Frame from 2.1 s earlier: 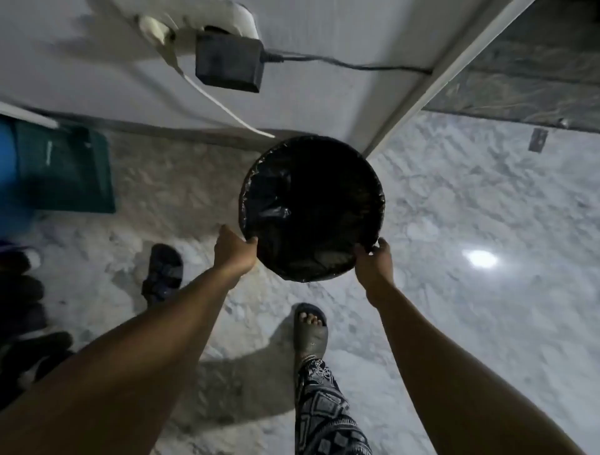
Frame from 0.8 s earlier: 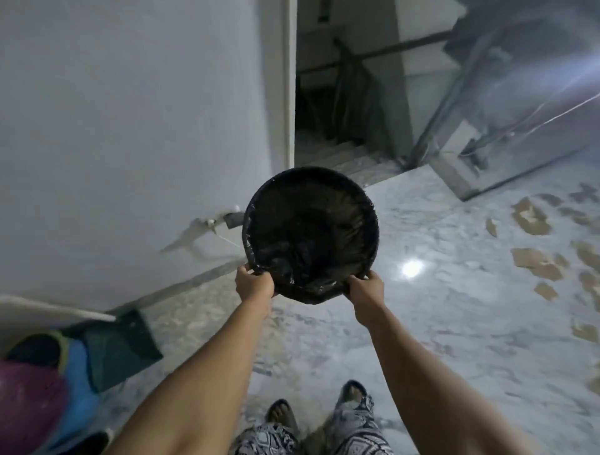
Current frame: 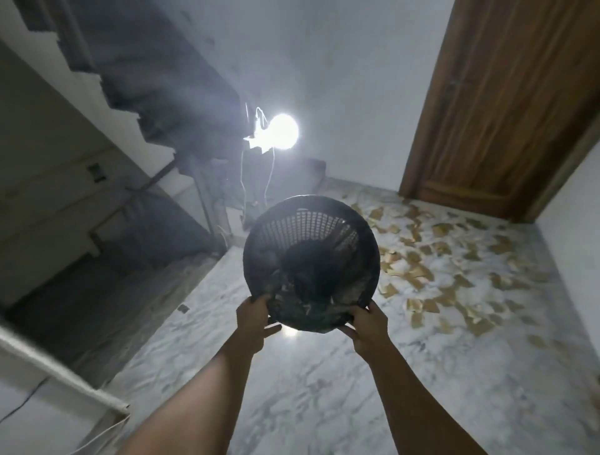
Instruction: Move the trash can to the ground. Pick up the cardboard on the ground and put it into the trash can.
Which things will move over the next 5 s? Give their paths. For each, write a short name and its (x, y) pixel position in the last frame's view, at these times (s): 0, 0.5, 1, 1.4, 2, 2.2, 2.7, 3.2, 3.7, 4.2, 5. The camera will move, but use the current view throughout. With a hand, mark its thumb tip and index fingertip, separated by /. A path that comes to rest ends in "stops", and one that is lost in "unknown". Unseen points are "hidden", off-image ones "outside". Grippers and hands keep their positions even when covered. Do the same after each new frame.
black mesh trash can with liner: (311, 263) (390, 171) (397, 130) (370, 165) (348, 213) (345, 213) (339, 217) stops
bunch of torn brown cardboard pieces: hidden hidden (330, 270) (330, 270) (330, 270) (330, 270) (330, 270) (332, 271) (334, 271) (336, 272) (342, 276)
bunch of corrugated cardboard pieces: hidden hidden (349, 267) (349, 267) (349, 267) (349, 267) (349, 267) (347, 270) (355, 271) (353, 284) (374, 290)
left hand: (273, 296)/(271, 298) (367, 202)/(365, 200) (372, 147)/(372, 150) (351, 172)/(350, 174) (332, 221)/(332, 222) (330, 221)/(330, 223) (330, 214)/(329, 220) (331, 274)/(334, 269) (335, 271)/(337, 264) (337, 271)/(340, 266) (346, 275)/(346, 270)
right hand: (339, 303)/(347, 292) (420, 205)/(430, 206) (400, 153)/(410, 153) (381, 180)/(387, 180) (355, 231)/(358, 229) (353, 229)/(354, 226) (349, 220)/(349, 221) (346, 266)/(342, 261) (354, 272)/(358, 266) (348, 274)/(354, 276) (371, 284)/(379, 284)

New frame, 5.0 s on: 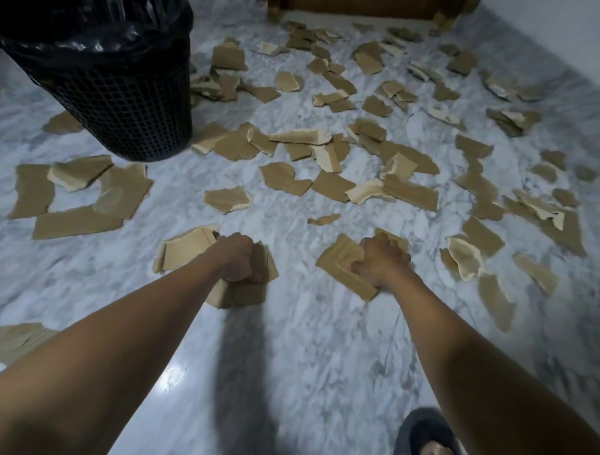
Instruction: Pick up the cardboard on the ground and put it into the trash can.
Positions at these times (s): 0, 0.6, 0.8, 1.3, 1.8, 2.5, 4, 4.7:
bunch of torn brown cardboard pieces: (244, 279) (239, 286) (239, 288) (208, 294) (189, 260) (197, 258) (91, 303) outside
bunch of corrugated cardboard pieces: (349, 266) (345, 256) (374, 258) (314, 242) (318, 233) (300, 266) (222, 247) outside
left hand: (257, 275)/(246, 254) (258, 281)/(248, 259) (247, 286)/(245, 259) (225, 294)/(216, 284) (194, 261)/(180, 235) (191, 259)/(190, 243) (92, 296)/(81, 294) outside
right hand: (349, 263)/(361, 247) (332, 253)/(352, 249) (362, 252)/(393, 260) (312, 246)/(321, 220) (312, 237)/(317, 202) (291, 277)/(306, 249) (210, 257)/(228, 231) outside

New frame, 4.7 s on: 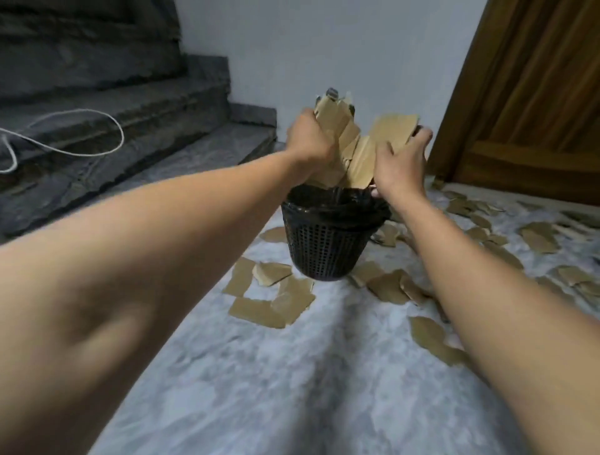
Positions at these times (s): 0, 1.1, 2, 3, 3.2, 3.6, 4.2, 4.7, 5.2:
black mesh trash can with liner: (331, 228) (298, 69) (276, 161) (275, 168) stops
bunch of torn brown cardboard pieces: (334, 136) (282, 94) hidden hidden hidden hidden hidden hidden hidden
bunch of corrugated cardboard pieces: (382, 148) (304, 98) hidden hidden hidden hidden hidden hidden hidden
bunch of flat cardboard scraps: (271, 273) (271, 273) (271, 273) (273, 276) (279, 279) (271, 280) (259, 309) (261, 320) (249, 284)
bunch of tan cardboard scraps: (292, 298) (292, 298) (292, 298) (292, 298) (290, 303) (289, 301) (289, 303) (293, 295) (345, 269)
left hand: (327, 131)/(321, 122) (256, 114)/(253, 100) (250, 164)/(250, 164) (277, 259)/(272, 252) (276, 286)/(277, 273) (275, 271)/(272, 263) (269, 293)/(262, 293) (262, 317)/(260, 302) (249, 273)/(241, 273)
right hand: (390, 140)/(406, 132) (336, 123)/(330, 125) (310, 169)/(305, 168) (296, 248)/(303, 249) (285, 295)/(294, 278) (292, 306)/(301, 289) (288, 307)/(293, 288) (288, 289)/(306, 284) (346, 263)/(355, 270)

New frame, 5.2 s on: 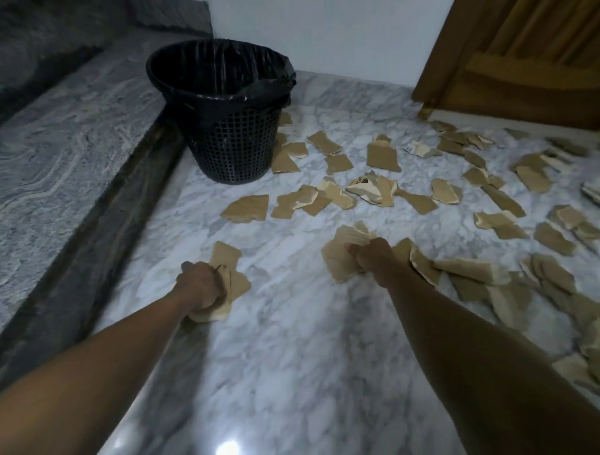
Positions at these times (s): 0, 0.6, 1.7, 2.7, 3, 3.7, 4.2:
bunch of flat cardboard scraps: (220, 289) (248, 282) (292, 257) (245, 216) (253, 212) (243, 220) (248, 217)
bunch of tan cardboard scraps: (345, 251) (345, 275) (324, 264) (307, 176) (307, 212) (292, 233) (321, 198)
left hand: (219, 280)/(207, 279) (239, 289)/(234, 274) (293, 247)/(283, 249) (250, 216)/(236, 205) (254, 206)/(251, 208) (250, 208)/(238, 202) (251, 213)/(240, 205)
right hand: (349, 246)/(358, 251) (349, 274)/(361, 263) (328, 256)/(331, 269) (295, 167)/(310, 157) (308, 211)/(308, 198) (289, 226)/(292, 213) (310, 181)/(319, 182)

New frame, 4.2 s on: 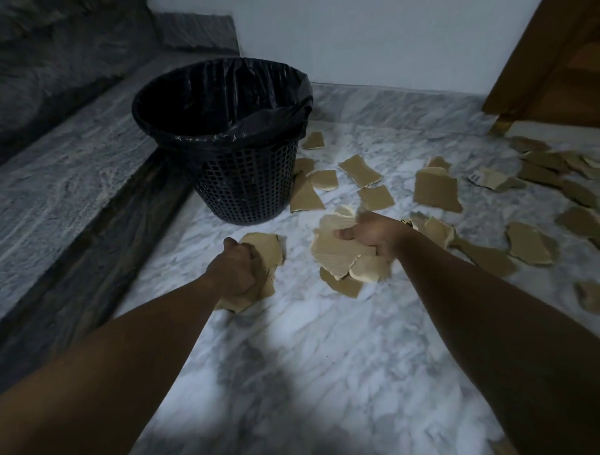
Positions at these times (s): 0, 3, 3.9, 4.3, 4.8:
black mesh trash can with liner: (232, 139) (232, 139) outside (424, 33) (424, 80)
bunch of flat cardboard scraps: (253, 270) (395, 100) stops
bunch of tan cardboard scraps: (345, 251) (393, 95) stops
left hand: (254, 269)/(244, 255) (159, 41)/(160, 63) (214, 12)/(203, 10) (347, 71)/(343, 74) (374, 80)/(361, 74)
right hand: (328, 235)/(344, 231) (200, 7)/(210, 35) outside (488, 83)/(479, 79) (482, 103)/(499, 92)

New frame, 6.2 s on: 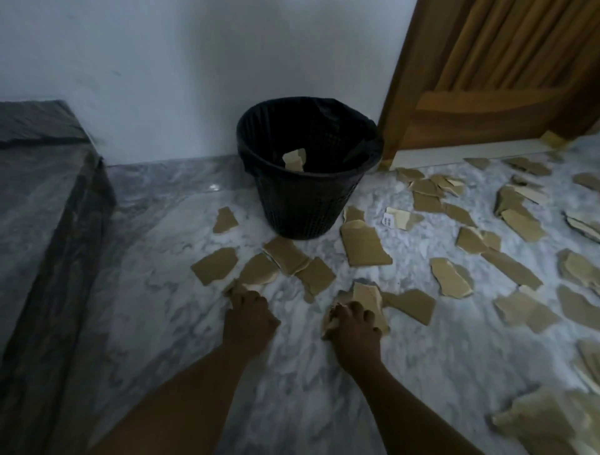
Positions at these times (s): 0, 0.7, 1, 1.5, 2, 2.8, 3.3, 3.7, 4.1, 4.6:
bunch of brown cardboard scraps: (246, 302) (280, 316) (293, 311) (289, 278) (294, 270) (274, 280) (273, 297) (269, 300) (241, 276) (247, 255)
bunch of cardboard scraps with black print: (358, 310) (334, 331) (344, 311) (383, 315) (388, 319) (373, 307) (317, 318) (322, 319) (319, 294) (303, 284)
left hand: (279, 318)/(263, 308) (286, 329)/(267, 302) (306, 318)/(276, 296) (310, 274)/(286, 249) (301, 272)/(279, 235) (269, 270)/(249, 262) (278, 297)/(251, 269) (269, 293)/(253, 280) (241, 275)/(222, 256) (248, 255)/(234, 241)
right hand: (328, 329)/(337, 306) (330, 331)/(353, 314) (351, 311)/(360, 302) (380, 321)/(394, 293) (375, 322)/(394, 299) (370, 302)/(375, 303) (313, 315)/(333, 306) (315, 317)/(328, 317) (311, 284)/(325, 287) (290, 283)/(315, 262)

